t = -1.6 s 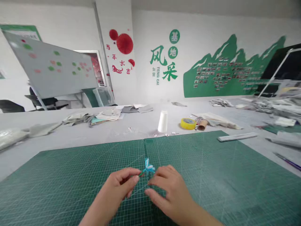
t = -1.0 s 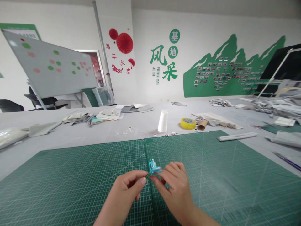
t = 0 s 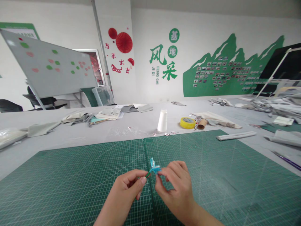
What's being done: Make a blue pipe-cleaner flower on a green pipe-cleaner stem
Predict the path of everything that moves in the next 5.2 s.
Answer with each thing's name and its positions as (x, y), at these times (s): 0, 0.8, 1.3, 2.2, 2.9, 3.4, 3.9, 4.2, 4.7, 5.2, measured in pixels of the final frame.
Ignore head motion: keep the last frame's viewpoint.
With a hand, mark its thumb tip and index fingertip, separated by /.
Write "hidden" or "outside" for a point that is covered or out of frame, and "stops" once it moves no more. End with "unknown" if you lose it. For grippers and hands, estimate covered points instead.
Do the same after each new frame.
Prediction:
blue pipe-cleaner flower with green stem: (152, 169) (152, 170) (150, 166) (151, 167) (166, 213) (155, 180) (148, 168) (150, 168) (154, 174) (165, 213)
left hand: (148, 177)/(151, 177) (146, 178)/(150, 178) (144, 173)/(147, 173) (145, 173)/(142, 184) (152, 217)/(147, 223) (145, 192)/(144, 202) (140, 175)/(139, 185) (143, 175)/(140, 185) (146, 180)/(142, 187) (148, 217)/(147, 225)
right hand: (159, 173)/(159, 179) (163, 167)/(161, 171) (159, 172)/(156, 166) (148, 176)/(153, 185) (150, 192)/(152, 193) (152, 189)/(155, 198) (154, 192)/(155, 203) (154, 190)/(152, 199) (147, 186)/(153, 192) (150, 192)/(153, 194)

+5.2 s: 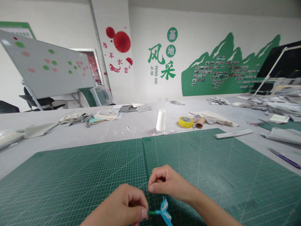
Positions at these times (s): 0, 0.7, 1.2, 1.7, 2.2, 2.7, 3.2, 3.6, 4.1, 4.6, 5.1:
blue pipe-cleaner flower with green stem: (162, 212) (147, 171) (147, 167) (161, 200) (160, 201) (147, 171) (146, 167) (159, 191) (162, 211) (157, 205) (146, 169)
left hand: (145, 216)/(144, 223) (138, 179)/(138, 188) (140, 174)/(139, 182) (148, 203)/(145, 213) (142, 201)/(142, 213) (138, 179)/(137, 188) (139, 174)/(139, 183) (147, 195)/(146, 204) (147, 215)/outside (141, 208)/(139, 221) (139, 175)/(141, 176)
right hand: (147, 191)/(151, 193) (151, 190)/(153, 201) (151, 184)/(152, 193) (149, 185)/(150, 189) (150, 187)/(151, 194) (149, 193)/(152, 203) (150, 187)/(150, 198) (145, 190)/(148, 195) (146, 192)/(147, 194) (149, 190)/(148, 197) (148, 190)/(148, 200)

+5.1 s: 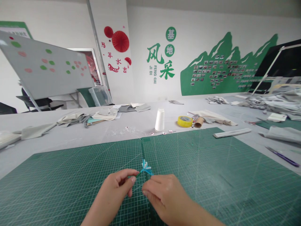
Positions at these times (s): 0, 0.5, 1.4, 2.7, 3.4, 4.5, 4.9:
blue pipe-cleaner flower with green stem: (144, 169) (138, 158) (147, 164) (160, 188) (158, 195) (144, 161) (151, 166)
left hand: (137, 176)/(139, 177) (132, 168)/(134, 164) (139, 174)/(144, 172) (143, 196)/(145, 203) (141, 199)/(145, 212) (131, 172)/(133, 176) (137, 178)/(139, 182)
right hand: (146, 191)/(147, 201) (152, 171)/(153, 180) (146, 177)/(142, 172) (146, 186)/(148, 188) (148, 185)/(149, 189) (145, 181)/(146, 191) (145, 175)/(150, 182)

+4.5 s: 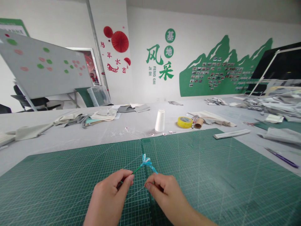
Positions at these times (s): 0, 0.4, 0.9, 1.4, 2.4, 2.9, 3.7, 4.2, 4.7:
blue pipe-cleaner flower with green stem: (145, 163) (153, 168) (168, 196) (165, 200) (145, 163) (152, 166) (167, 199) (157, 177) (146, 164)
left hand: (132, 175)/(134, 179) (138, 181)/(141, 185) (147, 197)/(151, 207) (144, 201)/(146, 216) (132, 175)/(134, 175) (136, 178)/(140, 178) (146, 200)/(144, 215) (139, 186)/(144, 193) (132, 175)/(135, 174)
right hand: (147, 184)/(148, 195) (147, 178)/(151, 185) (153, 174)/(154, 178) (152, 180)/(154, 189) (152, 187)/(151, 196) (147, 181)/(152, 191) (154, 176)/(156, 181) (156, 187)/(155, 196) (153, 191)/(152, 201)

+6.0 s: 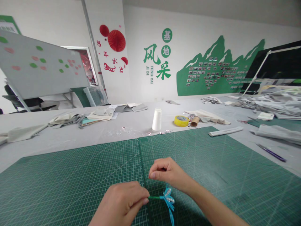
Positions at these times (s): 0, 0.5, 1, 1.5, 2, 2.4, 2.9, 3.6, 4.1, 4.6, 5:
blue pipe-cleaner flower with green stem: (165, 197) (154, 172) (143, 162) (148, 163) (166, 194) (162, 195) (149, 172) (143, 162) (147, 163) (163, 189) (165, 199)
left hand: (144, 196)/(145, 210) (136, 183)/(140, 189) (129, 173)/(132, 172) (133, 176)/(135, 174) (145, 195)/(147, 207) (143, 195)/(141, 209) (133, 179)/(138, 184) (129, 173)/(132, 172) (132, 175)/(135, 175) (143, 192)/(147, 203) (144, 198)/(146, 211)
right hand: (149, 176)/(150, 181) (149, 184)/(149, 191) (148, 182)/(147, 194) (142, 178)/(144, 188) (148, 179)/(149, 182) (149, 177)/(150, 184) (148, 186)/(149, 195) (145, 180)/(143, 188) (142, 177)/(144, 188) (146, 176)/(148, 182) (148, 175)/(150, 182)

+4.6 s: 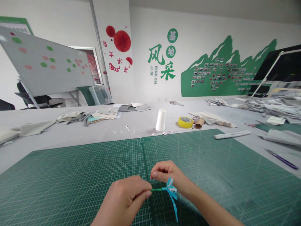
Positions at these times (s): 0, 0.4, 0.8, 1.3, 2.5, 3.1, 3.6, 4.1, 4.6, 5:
blue pipe-cleaner flower with green stem: (167, 188) (169, 199) (159, 186) (148, 163) (156, 168) (168, 195) (166, 202) (155, 174) (147, 163) (148, 163)
left hand: (147, 190)/(151, 201) (148, 196)/(150, 209) (140, 186)/(143, 197) (133, 173)/(138, 176) (140, 176)/(143, 182) (149, 194)/(149, 210) (145, 198)/(148, 215) (138, 183)/(143, 191) (134, 171)/(138, 174) (134, 172)/(138, 174)
right hand: (151, 175)/(152, 181) (153, 174)/(154, 181) (154, 179)/(155, 189) (151, 186)/(149, 195) (147, 175)/(148, 187) (151, 177)/(151, 183) (153, 176)/(152, 184) (154, 180)/(151, 188) (152, 185)/(153, 196) (153, 184)/(151, 194)

